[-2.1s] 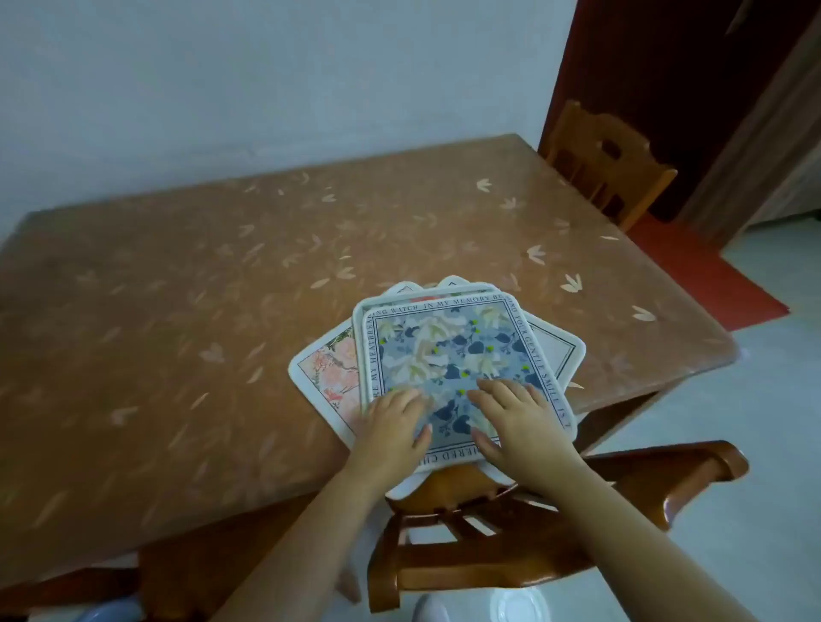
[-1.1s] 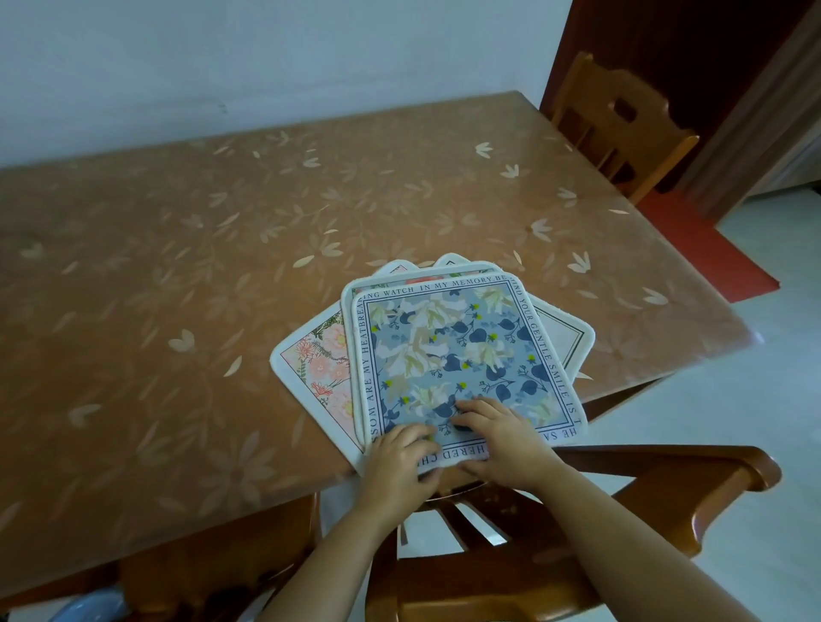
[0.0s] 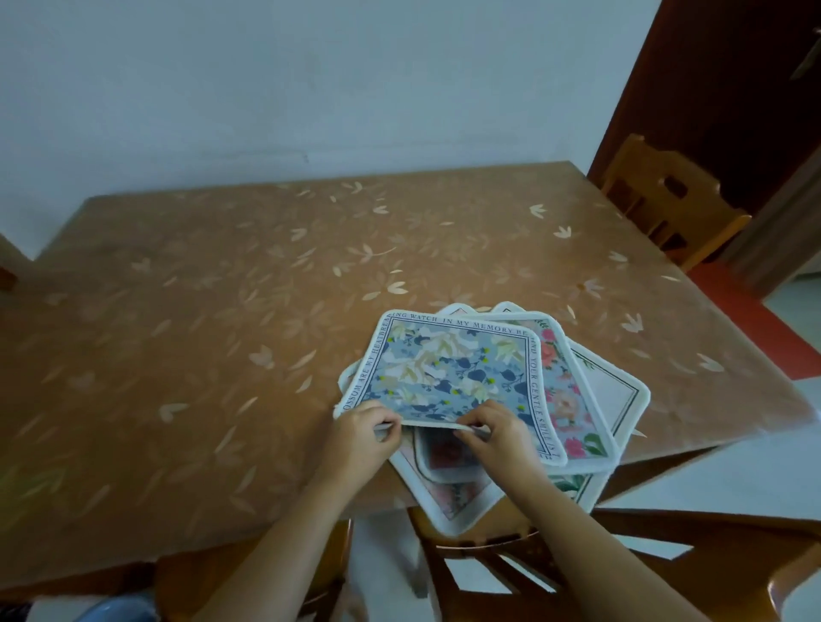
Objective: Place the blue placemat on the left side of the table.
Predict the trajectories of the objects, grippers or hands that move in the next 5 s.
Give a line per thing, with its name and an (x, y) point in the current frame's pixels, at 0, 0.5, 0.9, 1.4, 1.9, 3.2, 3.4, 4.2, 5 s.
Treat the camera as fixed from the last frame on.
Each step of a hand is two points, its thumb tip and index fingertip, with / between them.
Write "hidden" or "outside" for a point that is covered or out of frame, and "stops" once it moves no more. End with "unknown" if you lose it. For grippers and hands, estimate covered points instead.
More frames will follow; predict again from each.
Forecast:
blue placemat with white flowers and lettered border: (452, 369) (285, 373) (174, 394) (179, 402) (169, 398) (98, 414) (81, 418) (4, 418) (58, 334)
left hand: (394, 424)/(400, 424) (228, 437)/(235, 431) (113, 473)/(118, 464) (124, 504)/(133, 492) (140, 479)/(147, 471) (73, 509)/(70, 500) (63, 505)/(60, 500) outside outside
right hand: (459, 429)/(460, 426) (297, 425)/(300, 422) (182, 460)/(186, 452) (182, 485)/(188, 473) (186, 477)/(193, 470) (121, 486)/(129, 482) (93, 498)/(103, 493) (79, 441)/(72, 438) (120, 252)/(117, 249)

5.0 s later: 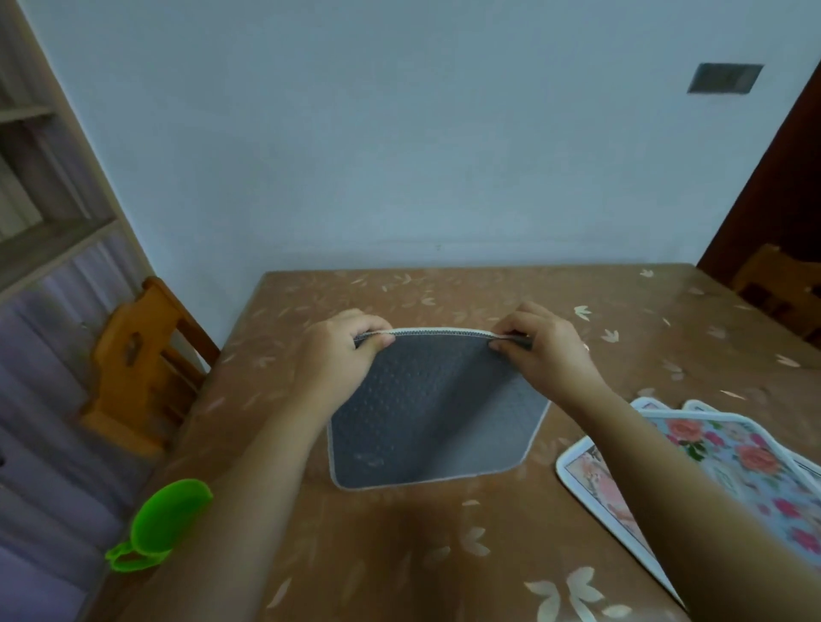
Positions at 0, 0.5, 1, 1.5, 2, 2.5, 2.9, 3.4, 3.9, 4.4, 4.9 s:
blue placemat with white flowers and lettered border: (434, 408) (442, 440) (433, 465) (421, 469) (400, 484) (382, 493) (372, 472) (403, 433) (427, 445) (434, 385) (432, 469)
left hand: (385, 332)/(392, 332) (387, 465)/(390, 457) (431, 526)/(432, 519) (381, 524)/(385, 519) (396, 564)/(399, 559) (378, 572)/(379, 569) (342, 504)/(346, 503) (347, 406)/(356, 411) (367, 362)/(373, 361) (377, 417)/(381, 407) (370, 566)/(372, 557)
right hand: (497, 341)/(498, 338) (477, 468)/(476, 463) (442, 525)/(443, 520) (474, 543)/(472, 539) (419, 574)/(419, 569) (395, 575)/(399, 574) (445, 504)/(445, 499) (484, 416)/(486, 413) (501, 365)/(504, 363) (499, 414)/(501, 411) (481, 559)/(479, 552)

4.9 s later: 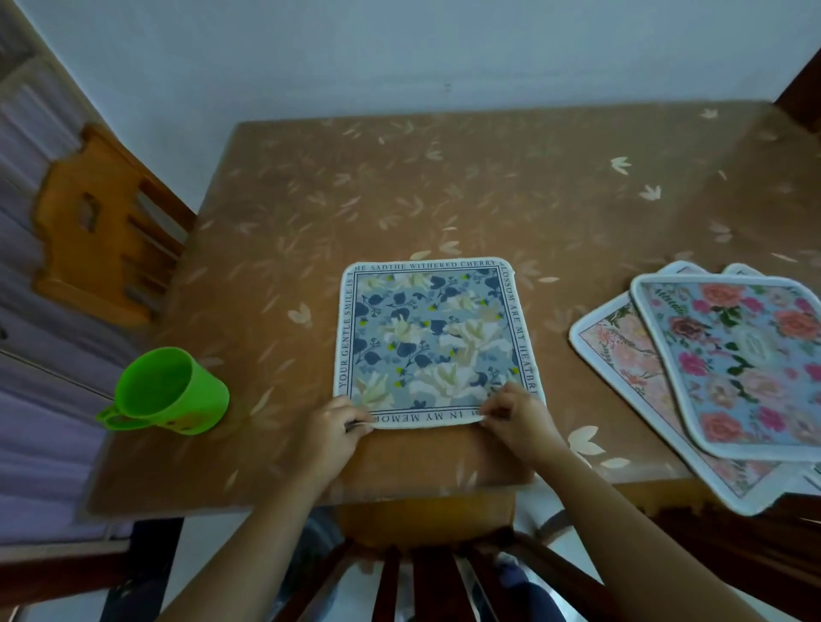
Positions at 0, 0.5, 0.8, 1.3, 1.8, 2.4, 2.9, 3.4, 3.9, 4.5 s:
blue placemat with white flowers and lettered border: (434, 337) (411, 356) stops
left hand: (370, 426)/(372, 418) (340, 456)/(342, 448) (351, 461)/(347, 446) (352, 458)/(354, 454) (356, 459)/(353, 456) (357, 459)/(353, 458) (357, 461)/(351, 460) (357, 462)/(351, 462) (359, 460)/(352, 460) (380, 450)/(373, 409)
right hand: (483, 420)/(481, 414) (460, 446)/(459, 438) (468, 450)/(469, 442) (477, 450)/(482, 445) (478, 457)/(481, 448) (481, 453)/(481, 449) (483, 454)/(482, 450) (484, 454)/(482, 448) (484, 452)/(483, 449) (459, 449)/(467, 427)

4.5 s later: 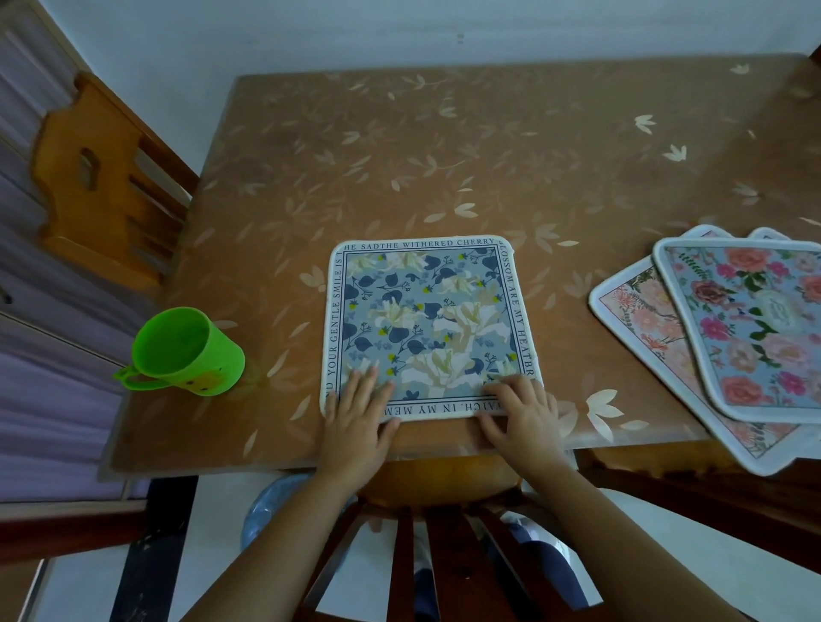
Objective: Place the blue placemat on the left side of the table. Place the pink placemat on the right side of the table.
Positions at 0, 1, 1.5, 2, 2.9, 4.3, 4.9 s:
left hand: (399, 412)/(391, 371) (405, 284)/(395, 254) (394, 267)/(377, 238) (395, 329)/(383, 291) (419, 398)/(410, 359) (820, 390)/(793, 343) (817, 408)/(796, 372)
right hand: (478, 411)/(486, 389) (418, 274)/(426, 241) (449, 267)/(452, 235) (470, 323)/(475, 284) (438, 397)/(447, 356) outside outside

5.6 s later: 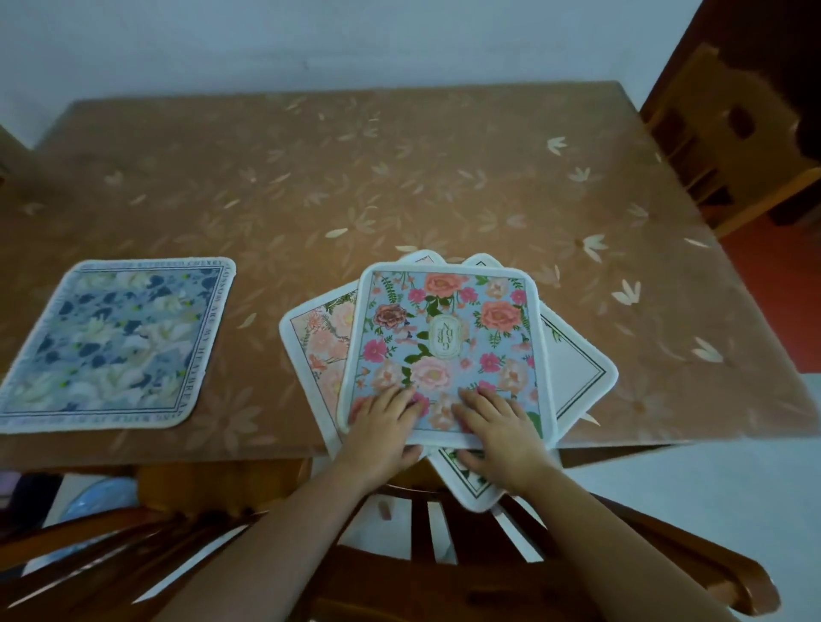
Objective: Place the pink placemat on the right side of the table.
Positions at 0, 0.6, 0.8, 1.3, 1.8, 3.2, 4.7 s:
pale blue placemat with pink roses: (445, 344) (449, 340) (449, 335) (525, 336) (770, 387) outside (611, 104)
left hand: (421, 440)/(423, 392) (416, 422)/(419, 413) (425, 401)/(428, 394) (532, 376)/(536, 374) outside outside (686, 20)/(685, 19)
right hand: (453, 448)/(451, 399) (462, 421)/(462, 413) (478, 406)/(475, 400) (613, 394)/(611, 387) outside outside (698, 3)/(699, 2)

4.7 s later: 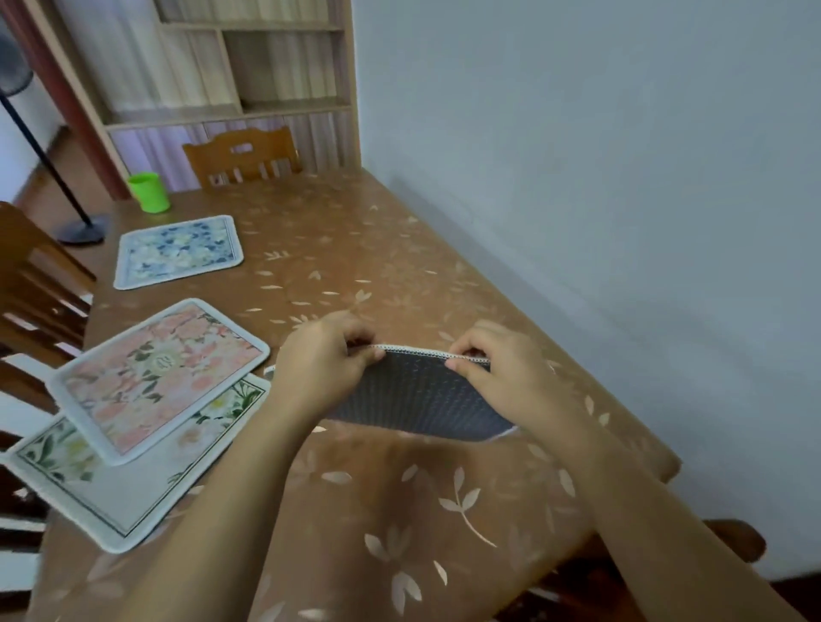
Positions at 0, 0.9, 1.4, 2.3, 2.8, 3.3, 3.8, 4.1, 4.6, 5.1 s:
pale blue placemat with pink roses: (413, 391) (409, 304) (416, 408) (419, 434) (423, 429) (429, 422) (436, 421) (451, 420) (471, 417) (473, 418)
left hand: (380, 347)/(377, 344) (387, 333)/(388, 322) (421, 489)/(419, 483) (435, 532)/(429, 523) (444, 537)/(430, 522) (455, 544)/(440, 516) (459, 518)/(450, 503) (457, 513)/(455, 502) (505, 479)/(500, 482) (470, 489)/(467, 483)
right hand: (446, 358)/(448, 359) (453, 309)/(449, 309) (485, 452)/(484, 455) (482, 502)/(479, 493) (496, 485)/(494, 482) (473, 521)/(465, 494) (466, 507)/(465, 503) (514, 484)/(512, 480) (519, 478)/(519, 475) (541, 472)/(539, 470)

